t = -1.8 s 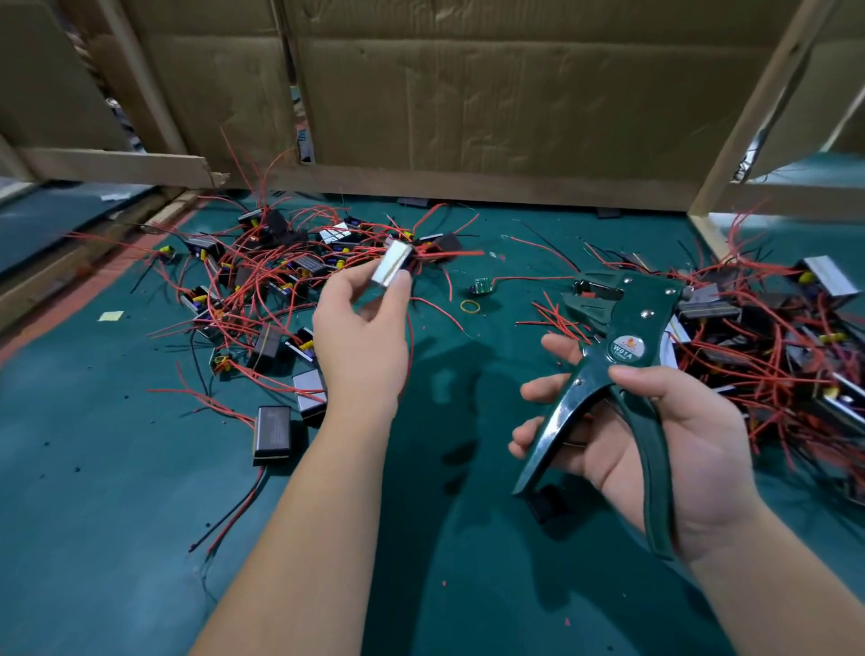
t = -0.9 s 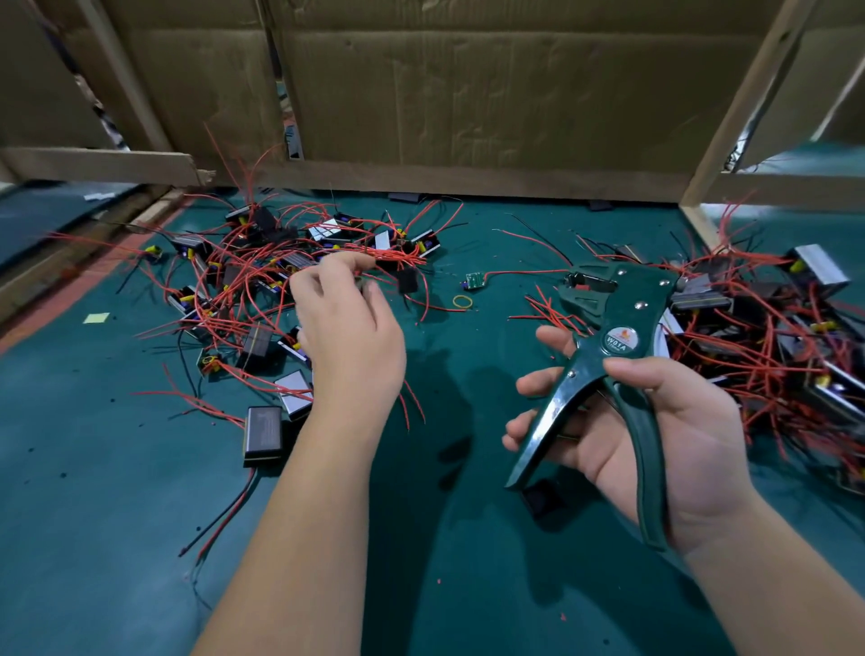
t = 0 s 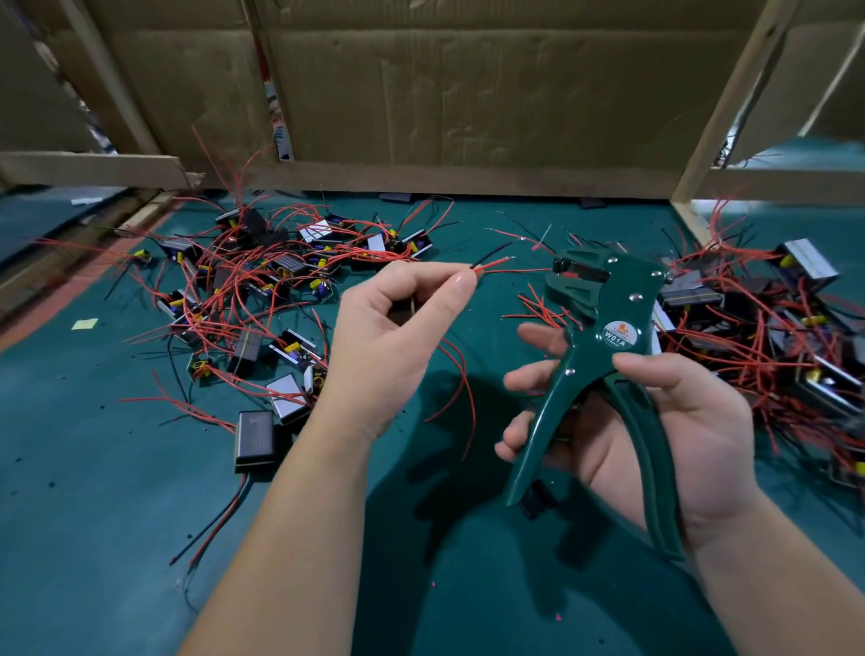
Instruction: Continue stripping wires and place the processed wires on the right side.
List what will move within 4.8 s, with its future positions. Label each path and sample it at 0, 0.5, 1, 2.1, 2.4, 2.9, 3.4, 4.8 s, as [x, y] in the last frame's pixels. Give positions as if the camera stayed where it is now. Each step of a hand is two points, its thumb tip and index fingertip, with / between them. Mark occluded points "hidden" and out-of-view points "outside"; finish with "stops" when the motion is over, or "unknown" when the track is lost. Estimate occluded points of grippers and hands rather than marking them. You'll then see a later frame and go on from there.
green wire stripper: [603, 354] [582, 380] [570, 389] [580, 388] [579, 389] [578, 390] [604, 362] [588, 377]
small module with red and black wires: [401, 311] [398, 314] hidden hidden hidden hidden hidden [424, 324]
left hand: [466, 280]/[476, 274] [485, 319]/[476, 308] [495, 291]/[446, 342] [463, 288]/[479, 295] [465, 292]/[479, 296] [467, 294]/[480, 300] [459, 279]/[474, 307] [476, 308]/[479, 318]
right hand: [615, 368]/[506, 336] [595, 402]/[507, 393] [572, 417]/[494, 406] [570, 378]/[522, 416] [567, 374]/[523, 418] [564, 368]/[526, 425] [595, 348]/[546, 368] [564, 343]/[534, 386]

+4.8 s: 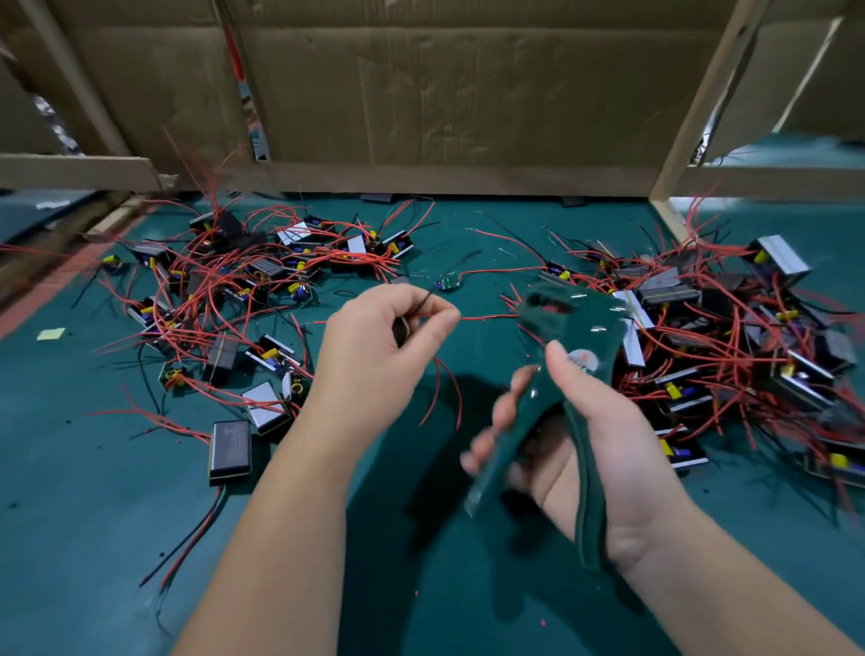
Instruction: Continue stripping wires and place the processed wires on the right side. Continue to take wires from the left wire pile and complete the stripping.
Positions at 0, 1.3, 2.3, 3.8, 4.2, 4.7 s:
green wire stripper: [568, 379] [626, 342] [541, 377] [615, 346] [626, 343] [657, 329]
small module with red and black wires: [401, 329] [507, 323] stops
small module with red and black wires: [220, 360] hidden hidden [543, 329] [555, 312] [585, 298]
left hand: [456, 310]/[458, 320] [319, 334]/[306, 302] [264, 350]/[233, 309] [430, 292]/[426, 268] [506, 390]/[495, 404] [379, 311]/[376, 306]
right hand: [544, 344]/[514, 388] [616, 352]/[570, 372] [542, 411]/[484, 412] [612, 366]/[517, 283] [658, 356]/[575, 297] [679, 321]/[600, 277]

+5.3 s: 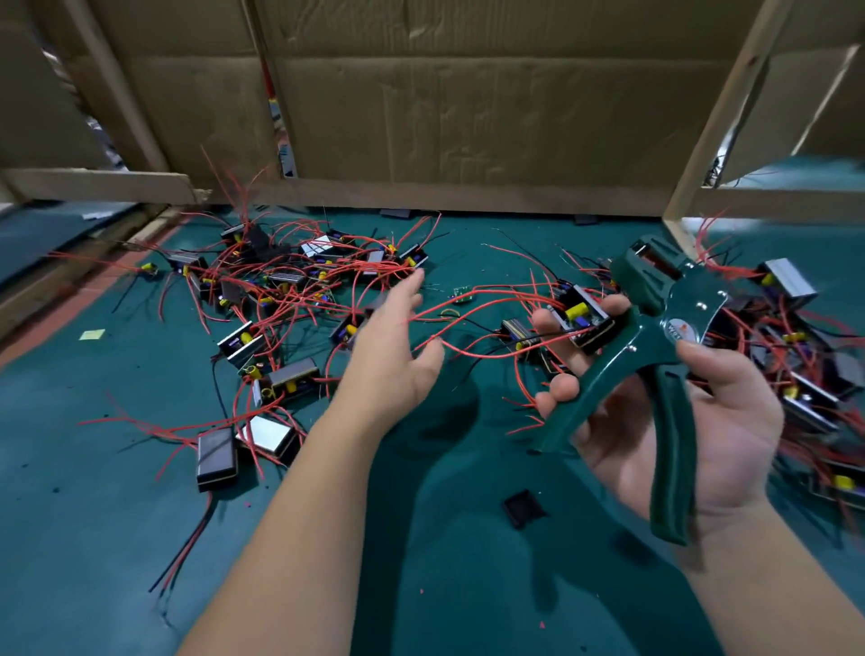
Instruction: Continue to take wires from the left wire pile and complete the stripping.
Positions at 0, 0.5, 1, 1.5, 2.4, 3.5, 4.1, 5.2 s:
green wire stripper: [654, 346] [652, 347] [642, 349] [625, 355] [542, 391] [547, 396] [551, 405] [540, 404]
small module with red and black wires: [584, 314] [578, 316] [570, 320] [568, 332] [485, 392] hidden hidden hidden
left hand: [436, 340]/[416, 270] [552, 410]/[567, 387] [521, 316]/[527, 283] [452, 357]/[540, 319] [476, 287]/[521, 272] [472, 320]/[468, 336] [470, 330]/[468, 323] [455, 302]/[453, 340]
right hand: [689, 342]/[605, 297] [634, 336]/[577, 307] [620, 327]/[556, 308] [660, 345]/[577, 300] [563, 384]/[482, 373] [546, 425]/[486, 423] [531, 388]/[506, 448] [545, 421]/[483, 433]

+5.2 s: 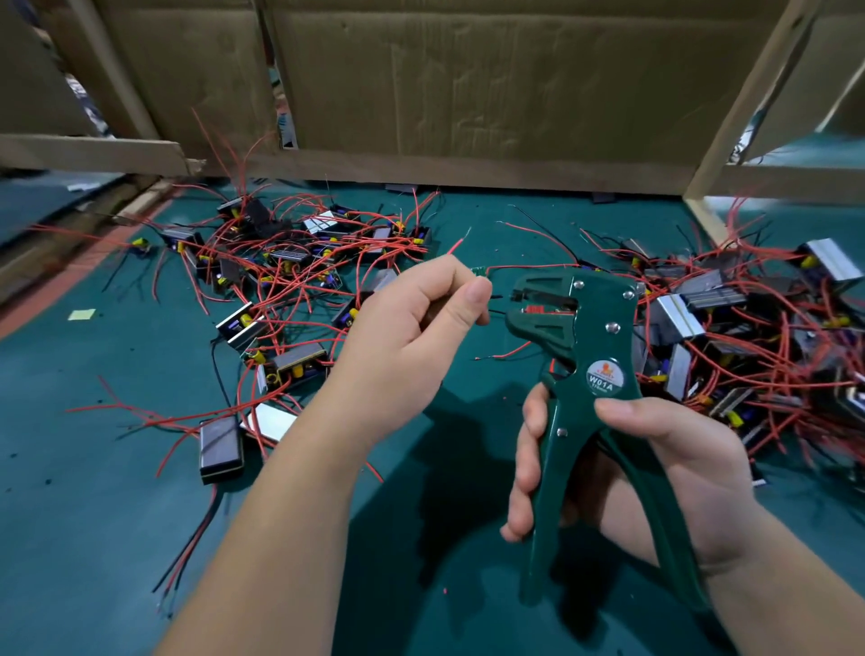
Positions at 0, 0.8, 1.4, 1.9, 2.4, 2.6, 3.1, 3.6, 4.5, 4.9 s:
green wire stripper: [589, 398] [586, 401] [600, 375] [665, 346] [727, 331] [698, 340] [645, 350] [621, 368] [647, 351] [647, 358]
small module with red and black wires: hidden hidden [448, 378] [582, 347] hidden hidden hidden hidden hidden hidden
small module with red and black wires: [347, 315] [347, 315] hidden hidden [358, 314] [353, 292] [399, 253] [424, 277] [457, 390] [446, 387]
left hand: [485, 282]/[481, 324] [495, 301]/[493, 332] [433, 259]/[441, 288] [346, 230]/[368, 226] [360, 311]/[343, 308] [360, 289]/[338, 296] [438, 252]/[435, 259] [476, 336]/[487, 257] [512, 326]/[509, 315] [537, 345]/[535, 357]
right hand: [599, 417]/[519, 428] [575, 369]/[532, 453] [601, 374]/[509, 386] [604, 401]/[576, 317] [662, 359]/[658, 251] [670, 361]/[647, 291] [657, 377]/[550, 337] [652, 377]/[509, 352] [678, 368]/[534, 323] [663, 387]/[531, 328]

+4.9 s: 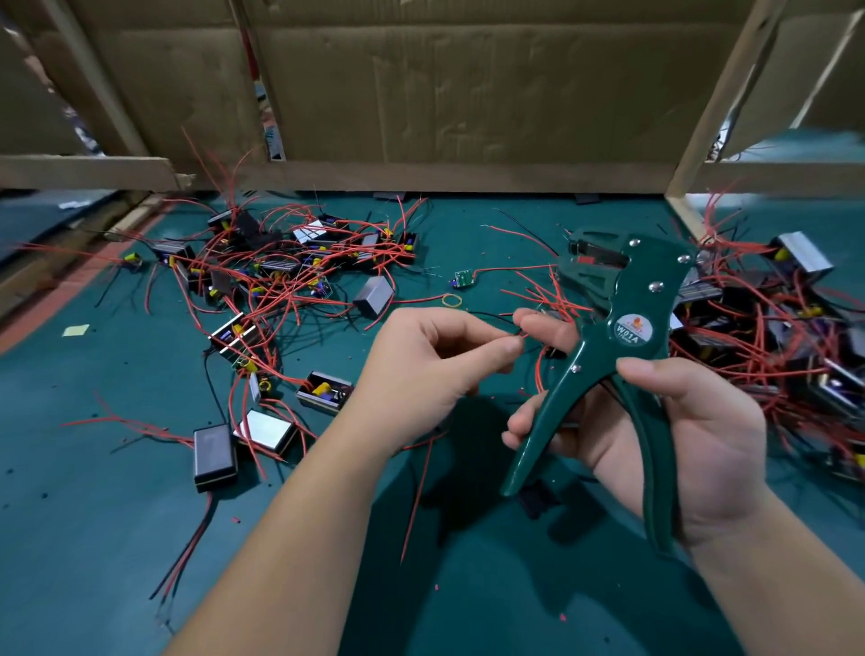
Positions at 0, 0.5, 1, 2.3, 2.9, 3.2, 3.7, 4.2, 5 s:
green wire stripper: [616, 352] [618, 345] [560, 397] [555, 385] [546, 394] [549, 400] [557, 397] [565, 379] [655, 328]
small module with red and black wires: [431, 387] [410, 382] hidden [397, 376] [390, 389] [393, 382] [399, 371] [404, 362] hidden
left hand: [519, 344]/[516, 355] [479, 300]/[485, 309] [470, 320]/[472, 324] [472, 307]/[461, 323] [466, 310]/[452, 326] [461, 316]/[455, 334] [469, 310]/[464, 333] [378, 238]/[443, 286] [265, 324]/[249, 278]
right hand: [628, 378]/[510, 327] [635, 345]/[532, 324] [546, 423]/[493, 425] [557, 402]/[492, 415] [556, 403]/[473, 423] [541, 398]/[489, 437] [554, 354]/[511, 442] [535, 365]/[503, 403] [634, 336]/[582, 327]

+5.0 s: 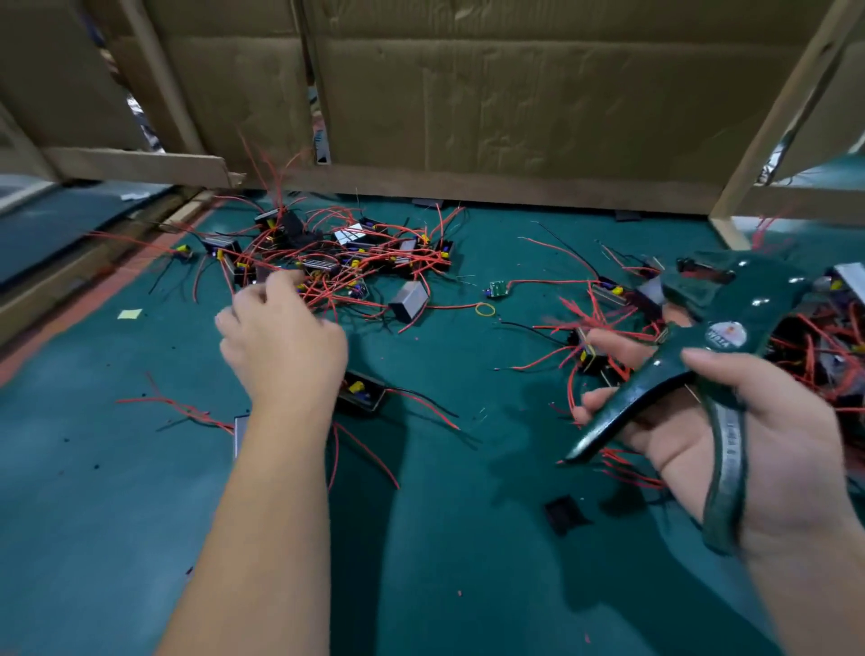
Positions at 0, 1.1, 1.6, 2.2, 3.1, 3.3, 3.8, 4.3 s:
green wire stripper: [703, 354] [650, 374] [655, 371] [653, 372] [658, 375] [657, 374] [650, 374] [642, 373]
small module with red and black wires: hidden [411, 273] [479, 289] [502, 323] [432, 268] [411, 300] [384, 338] [384, 338]
small module with red and black wires: hidden hidden hidden hidden hidden hidden [268, 286] [295, 285]
left hand: [305, 322]/[293, 276] [389, 227]/[377, 226] [460, 267]/[474, 255] [515, 316]/[492, 239] [439, 313]/[433, 229] [400, 335]/[424, 297] [296, 328]/[264, 290] [333, 270]/[325, 228]
right hand: [680, 361]/[625, 347] [659, 392]/[562, 324] [679, 382]/[561, 336] [676, 385]/[559, 338] [689, 379]/[569, 337] [688, 381]/[575, 341] [686, 379]/[570, 342] [682, 385]/[563, 345]

